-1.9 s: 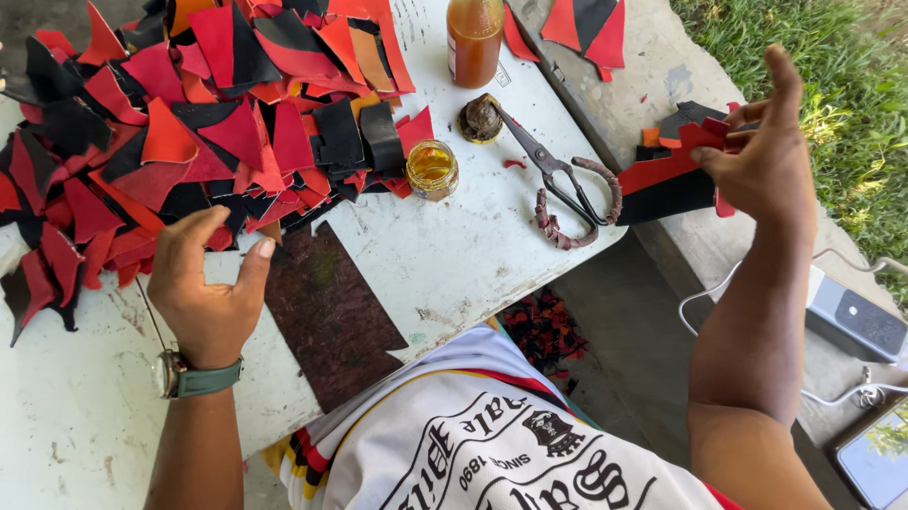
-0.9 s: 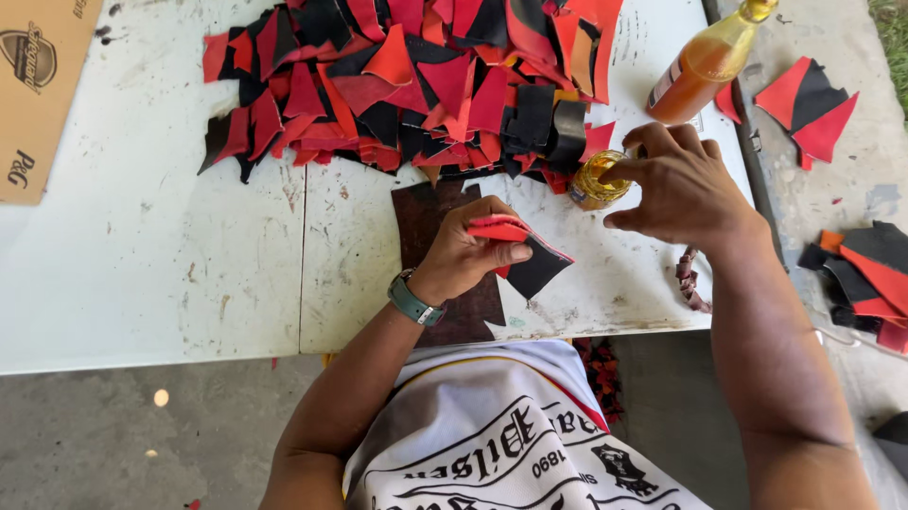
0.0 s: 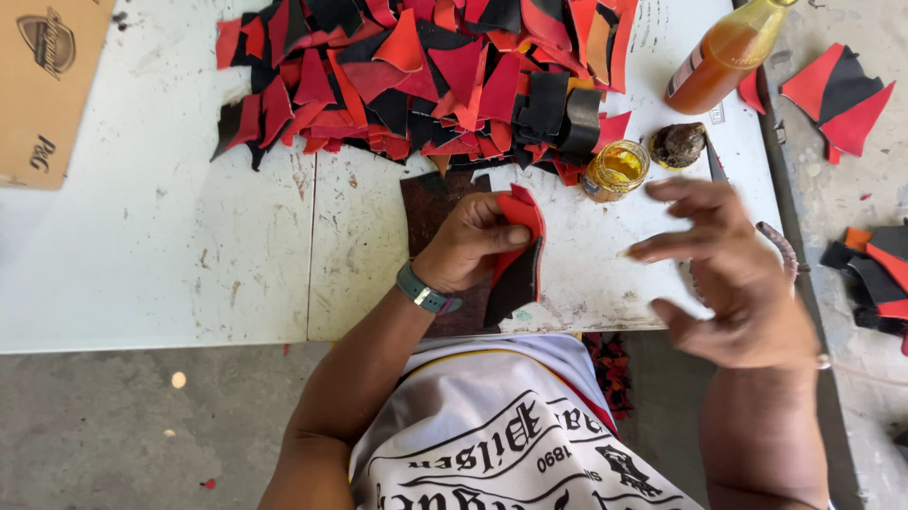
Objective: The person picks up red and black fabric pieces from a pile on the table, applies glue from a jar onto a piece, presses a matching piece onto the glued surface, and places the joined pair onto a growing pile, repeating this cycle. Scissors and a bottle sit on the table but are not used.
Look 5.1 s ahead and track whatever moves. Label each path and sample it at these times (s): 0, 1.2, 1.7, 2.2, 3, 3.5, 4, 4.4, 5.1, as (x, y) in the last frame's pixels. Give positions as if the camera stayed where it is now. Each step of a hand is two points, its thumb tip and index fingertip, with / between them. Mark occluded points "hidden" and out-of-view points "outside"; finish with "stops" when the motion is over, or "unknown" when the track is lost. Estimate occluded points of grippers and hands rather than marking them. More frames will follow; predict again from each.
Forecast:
red and black fabric piece bunch: (516, 252) (514, 268) (519, 262) (502, 276) (500, 263) (482, 278) (481, 279) (484, 271) (498, 268)
left hand: (521, 234)/(530, 221) (524, 252)/(533, 241) (517, 255)/(511, 225) (511, 258)/(497, 236) (505, 268)/(483, 227) (493, 263)/(459, 245) (486, 264)/(466, 248) (486, 260)/(472, 245) (500, 250)/(477, 230)
right hand: (652, 310)/(643, 260) (582, 266)/(561, 228) (547, 284)/(576, 221) (550, 320)/(550, 258) (539, 287)/(591, 200) (621, 217)/(625, 189) (607, 226)/(597, 180) (618, 268)/(600, 210) (548, 281)/(609, 212)

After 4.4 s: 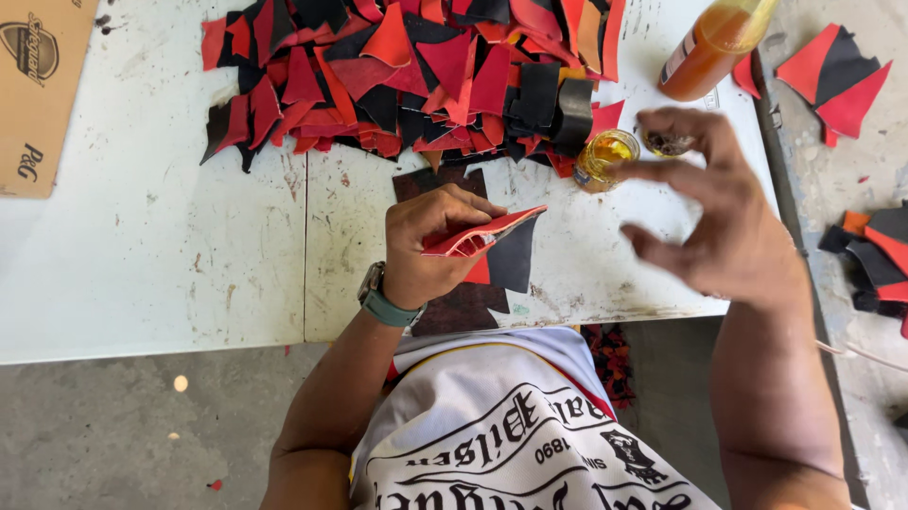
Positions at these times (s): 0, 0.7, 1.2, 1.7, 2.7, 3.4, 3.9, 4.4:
red and black fabric piece bunch: (494, 246) (508, 242) (503, 203) (496, 206) (510, 230) (489, 234) (478, 220) (347, 184)
left hand: (495, 236)/(482, 221) (510, 224)/(487, 205) (510, 201)/(487, 185) (521, 218)/(500, 183) (529, 217)/(505, 208) (500, 225)/(480, 215) (487, 206)/(466, 198) (356, 175)/(341, 138)
right hand: (626, 239)/(608, 181) (557, 255)/(617, 183) (553, 238)/(622, 160) (554, 216)/(599, 144) (544, 209)/(625, 145) (532, 277)/(529, 207) (527, 308)/(518, 259) (615, 263)/(667, 204)

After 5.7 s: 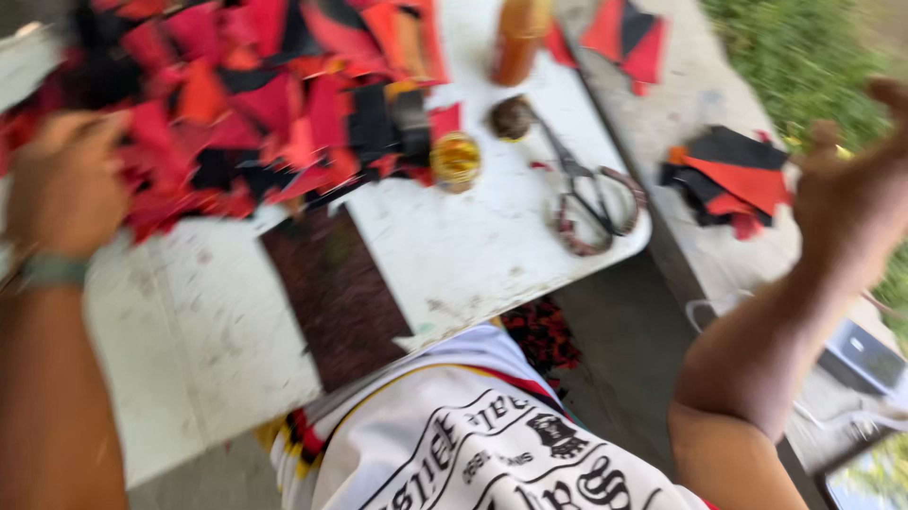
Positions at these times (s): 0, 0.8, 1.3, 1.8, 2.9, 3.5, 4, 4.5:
black fabric bunch with red wedge: (735, 170) (735, 170) (713, 153) (705, 144) (400, 251) (378, 237) (390, 201) (361, 202)
left hand: (113, 162)/(122, 125) (150, 255)/(129, 234) (198, 251)/(179, 233) (208, 262)/(186, 244) (380, 245)/(385, 235) (348, 225)/(353, 222) (371, 202)/(362, 209) (365, 194)/(354, 203)
right hand: (826, 142)/(898, 81) (748, 170)/(832, 73) (722, 175)/(803, 101) (728, 166)/(786, 87) (473, 197)/(444, 136) (500, 187)/(470, 128) (410, 192)/(456, 112) (394, 182)/(384, 122)

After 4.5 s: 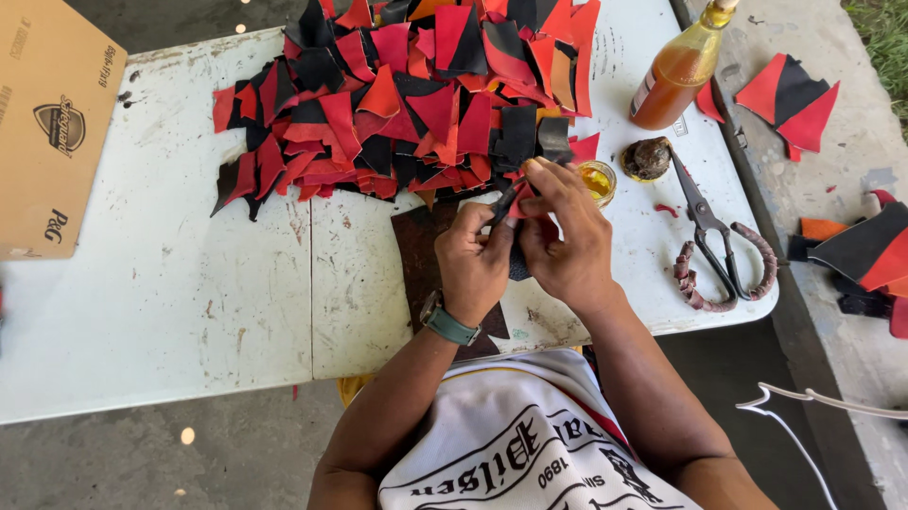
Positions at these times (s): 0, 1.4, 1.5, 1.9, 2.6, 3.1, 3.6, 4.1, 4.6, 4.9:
black fabric bunch with red wedge: (516, 220) (520, 238) (521, 236) (513, 245) (483, 148) (477, 184) (478, 190) (473, 188) (445, 196) (460, 194)
left hand: (511, 214)/(498, 219) (497, 224)/(489, 225) (497, 223)/(491, 223) (492, 226)/(486, 219) (498, 178)/(492, 155) (489, 223)/(487, 188) (488, 226)/(489, 193) (483, 220)/(484, 192) (465, 235)/(457, 214) (478, 232)/(475, 206)
right hand: (541, 209)/(557, 158) (554, 240)/(599, 145) (554, 237)/(598, 146) (551, 224)/(584, 144) (526, 226)/(588, 137) (559, 257)/(553, 190) (553, 251)/(536, 189) (527, 273)/(522, 213) (595, 228)/(588, 182) (599, 221)/(586, 182)

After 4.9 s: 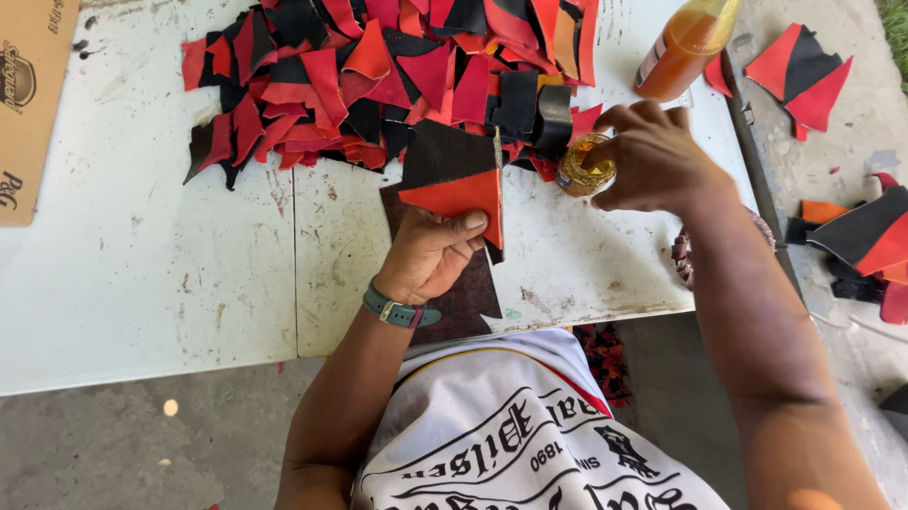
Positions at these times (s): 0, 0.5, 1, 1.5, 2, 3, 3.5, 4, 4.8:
black fabric bunch with red wedge: (455, 178) (488, 169) (472, 167) (478, 184) (428, 203) (268, 87) stops
black and red triangular fabric bunch: (867, 234) (867, 234) (867, 234) (867, 234) (867, 234) (867, 234) (867, 234) (907, 228) outside
left hand: (473, 218)/(470, 190) (502, 210)/(502, 184) (491, 204)/(488, 182) (493, 227)/(502, 193) (432, 234)/(438, 198) (307, 155)/(221, 137) (415, 217)/(385, 193) (424, 224)/(398, 196) (493, 252)/(497, 232)
right hand: (598, 207)/(586, 164) (570, 255)/(546, 206) (555, 283)/(536, 248) (558, 245)/(527, 213) (563, 218)/(552, 177) outside (900, 247)/outside (882, 250)/outside outside

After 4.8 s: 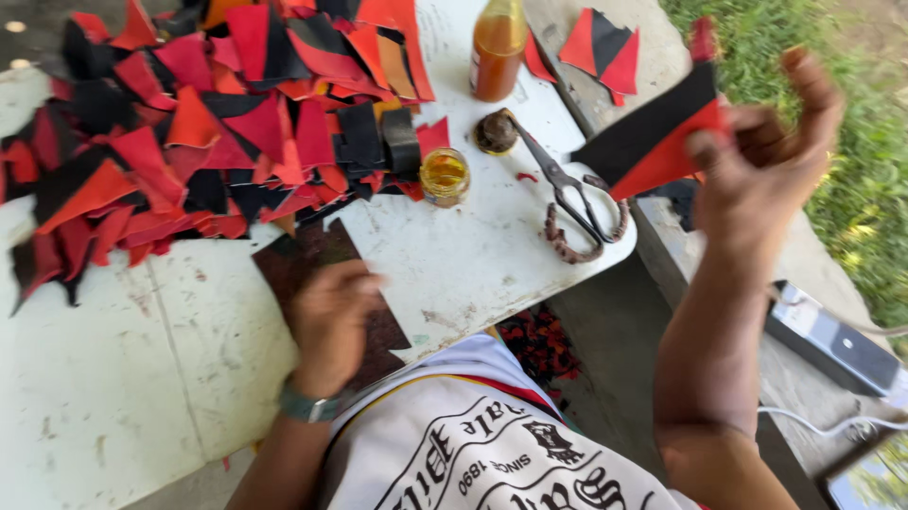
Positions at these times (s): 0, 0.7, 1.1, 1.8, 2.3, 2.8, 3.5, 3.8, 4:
black and red triangular fabric bunch: (661, 139) (331, 225) (325, 223) (330, 204) (327, 192) (330, 185) (344, 213) stops
left hand: (375, 289)/(374, 268) (317, 250)/(311, 232) (330, 251)/(306, 228) (344, 233)/(345, 223) (344, 224)/(329, 200) (347, 220)/(330, 209) (342, 251)/(333, 235) (342, 255)/(340, 240) (342, 252)/(342, 238)
right hand: (695, 140)/(781, 74) (460, 217)/(439, 171) (470, 210)/(443, 173) (400, 242)/(414, 160) (393, 221)/(425, 143) (389, 251)/(410, 162) (409, 231)/(404, 163) (414, 221)/(407, 153) (402, 259)/(385, 198)

